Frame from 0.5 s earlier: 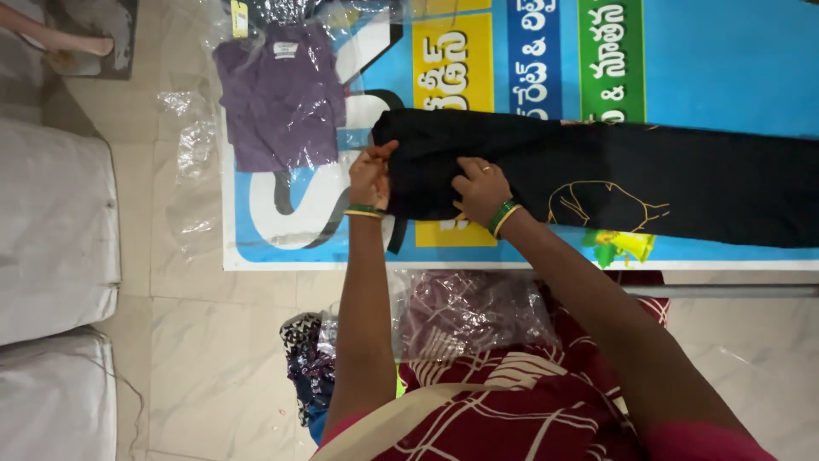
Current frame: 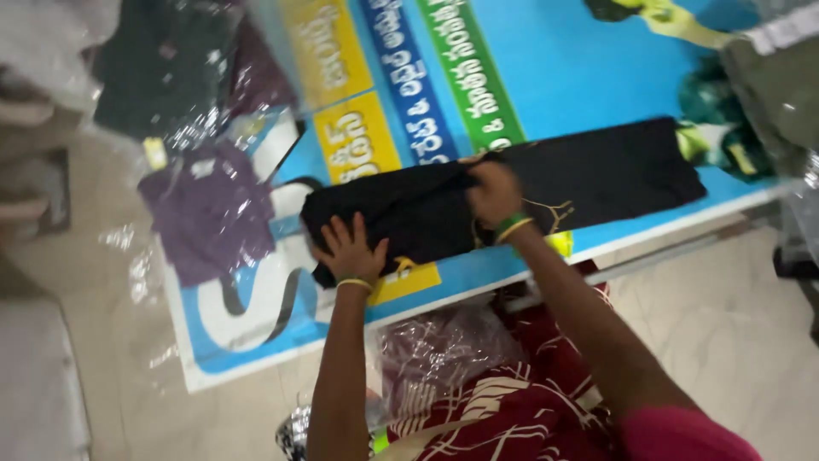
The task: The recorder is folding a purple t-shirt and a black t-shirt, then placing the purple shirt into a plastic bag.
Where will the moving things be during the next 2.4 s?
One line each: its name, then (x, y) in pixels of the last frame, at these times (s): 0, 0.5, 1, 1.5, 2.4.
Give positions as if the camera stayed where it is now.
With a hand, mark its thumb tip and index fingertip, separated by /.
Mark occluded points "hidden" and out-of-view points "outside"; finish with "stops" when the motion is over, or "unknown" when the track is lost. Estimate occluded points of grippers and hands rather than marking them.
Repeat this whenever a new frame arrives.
black t-shirt: (499, 199) (488, 192) (482, 195) (441, 202) (430, 209)
left hand: (385, 243)/(358, 215) (384, 239)/(353, 211) (435, 210)/(423, 196) (451, 187)/(457, 191) (444, 211)/(426, 179)
right hand: (475, 190)/(473, 173) (668, 160)/(723, 151) (644, 138)/(648, 133) (574, 175)/(573, 163) (549, 183)/(564, 170)

